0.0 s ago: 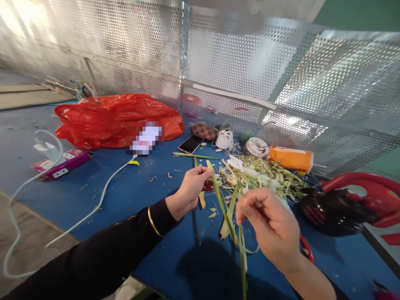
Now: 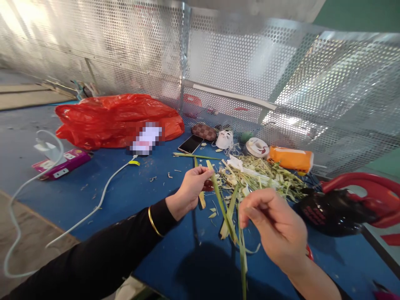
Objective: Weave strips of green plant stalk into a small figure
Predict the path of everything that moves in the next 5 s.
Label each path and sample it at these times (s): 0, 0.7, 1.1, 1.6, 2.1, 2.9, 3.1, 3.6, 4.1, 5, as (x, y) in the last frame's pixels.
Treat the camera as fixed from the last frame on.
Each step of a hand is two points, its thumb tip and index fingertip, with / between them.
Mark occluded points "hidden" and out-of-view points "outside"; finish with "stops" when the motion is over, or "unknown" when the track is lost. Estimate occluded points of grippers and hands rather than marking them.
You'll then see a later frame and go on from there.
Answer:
bunch of green stalk strips: (221, 200) (223, 203) (227, 203) (227, 208) (221, 207) (221, 210) (222, 209) (209, 192) (208, 183) (194, 169)
left hand: (217, 170)/(212, 175) (230, 182)/(224, 188) (232, 188)/(225, 191) (229, 191)/(222, 192) (227, 186)/(222, 190) (228, 184)/(222, 189) (226, 182)/(220, 189) (215, 172)/(210, 179) (211, 169)/(206, 176) (209, 167)/(206, 161)
right hand: (250, 204)/(249, 210) (223, 193)/(227, 199) (226, 190)/(230, 194) (229, 192)/(229, 197) (224, 193)/(226, 196) (228, 196)/(228, 201) (229, 196)/(229, 202) (221, 229)/(217, 238) unknown

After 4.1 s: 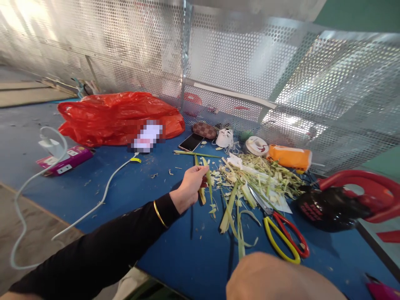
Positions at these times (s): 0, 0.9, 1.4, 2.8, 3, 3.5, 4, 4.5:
bunch of green stalk strips: (209, 180) (195, 166) (220, 179) (227, 181) (226, 182) (219, 176) stops
left hand: (211, 166)/(207, 173) (210, 164)/(207, 158) (225, 180)/(227, 190) (231, 184)/(233, 189) (236, 184)/(231, 187) (228, 173)/(225, 177) (224, 169)/(225, 181) (227, 171)/(226, 184)

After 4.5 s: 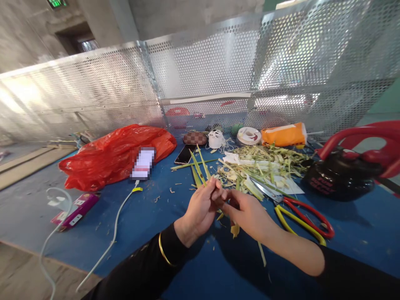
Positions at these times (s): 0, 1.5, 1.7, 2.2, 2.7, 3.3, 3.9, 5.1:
bunch of green stalk strips: (211, 185) (211, 187) (211, 188) (210, 186) (207, 193) (219, 194) (221, 193) (206, 187)
wide pale green stalk strip: (235, 229) (235, 229) (235, 229) (235, 229) (235, 229) (229, 213) (229, 219) (229, 197)
left hand: (216, 176)/(220, 189) (213, 170)/(215, 185) (211, 169)/(215, 184) (209, 168)/(209, 182) (212, 170)/(212, 184) (228, 183)/(239, 186) (231, 187)/(246, 198) (209, 173)/(209, 184)
right hand: (219, 203)/(223, 208) (217, 208)/(216, 220) (217, 209)/(216, 221) (228, 191)/(230, 209) (240, 217)/(251, 218) (225, 196)/(238, 206) (224, 198)/(228, 205) (218, 210)/(229, 222)

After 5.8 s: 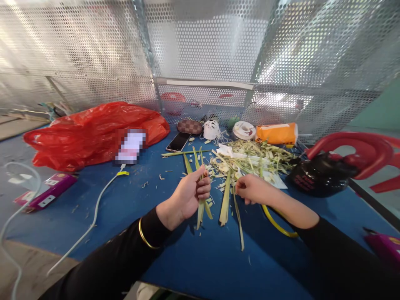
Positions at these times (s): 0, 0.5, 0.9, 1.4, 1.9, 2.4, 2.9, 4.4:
bunch of green stalk strips: (201, 190) (204, 192) (213, 202) (215, 202) (207, 185) (207, 185) (210, 186) (226, 203)
left hand: (205, 165)/(205, 175) (211, 173)/(212, 180) (220, 187)/(234, 197) (221, 183)/(224, 193) (212, 168)/(211, 180) (213, 170)/(216, 180) (212, 171)/(215, 182) (222, 201)/(220, 210)
right hand: (238, 193)/(239, 198) (234, 189)/(237, 192) (224, 182)/(229, 189) (223, 179)/(225, 185) (212, 198)/(205, 210) (210, 201)/(207, 217) (210, 196)/(209, 206) (238, 201)/(237, 209)

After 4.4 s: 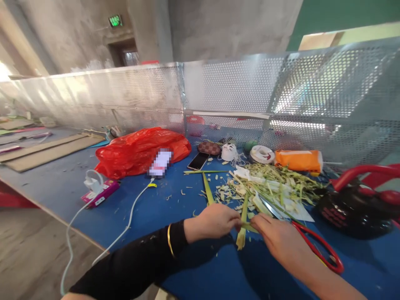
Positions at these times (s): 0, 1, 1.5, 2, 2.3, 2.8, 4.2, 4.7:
scissors with red and yellow handles: (291, 224) (291, 222) (296, 217) (285, 228) (278, 235) (279, 235) (259, 221) (256, 230)
bunch of green stalk strips: (244, 224) (239, 209) (228, 189) (232, 197) (236, 201) (237, 203) (227, 205) (201, 190)
left hand: (240, 222)/(238, 231) (237, 207)/(234, 220) (229, 189)/(224, 201) (235, 196)/(232, 208) (239, 201)/(234, 215) (239, 203)/(234, 216) (240, 196)/(234, 207) (208, 170)/(206, 178)
right hand: (257, 224)/(255, 233) (310, 250)/(291, 218) (296, 231)/(278, 214) unknown

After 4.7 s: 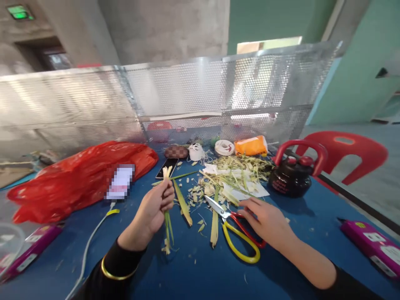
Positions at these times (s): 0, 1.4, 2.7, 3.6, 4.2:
bunch of green stalk strips: (167, 204) (152, 205) (182, 192) (151, 176) (154, 177)
thin white string: hidden (187, 172) (203, 179) (186, 175) (176, 187)
left hand: (171, 180)/(170, 189) (154, 182)/(152, 185) (194, 178)/(188, 182) (171, 174)/(166, 177) (168, 182)/(165, 186)
right hand: (241, 209)/(239, 208) (210, 153)/(212, 151) (213, 167)/(217, 173) (226, 164)/(230, 163) (259, 245)/(235, 213)

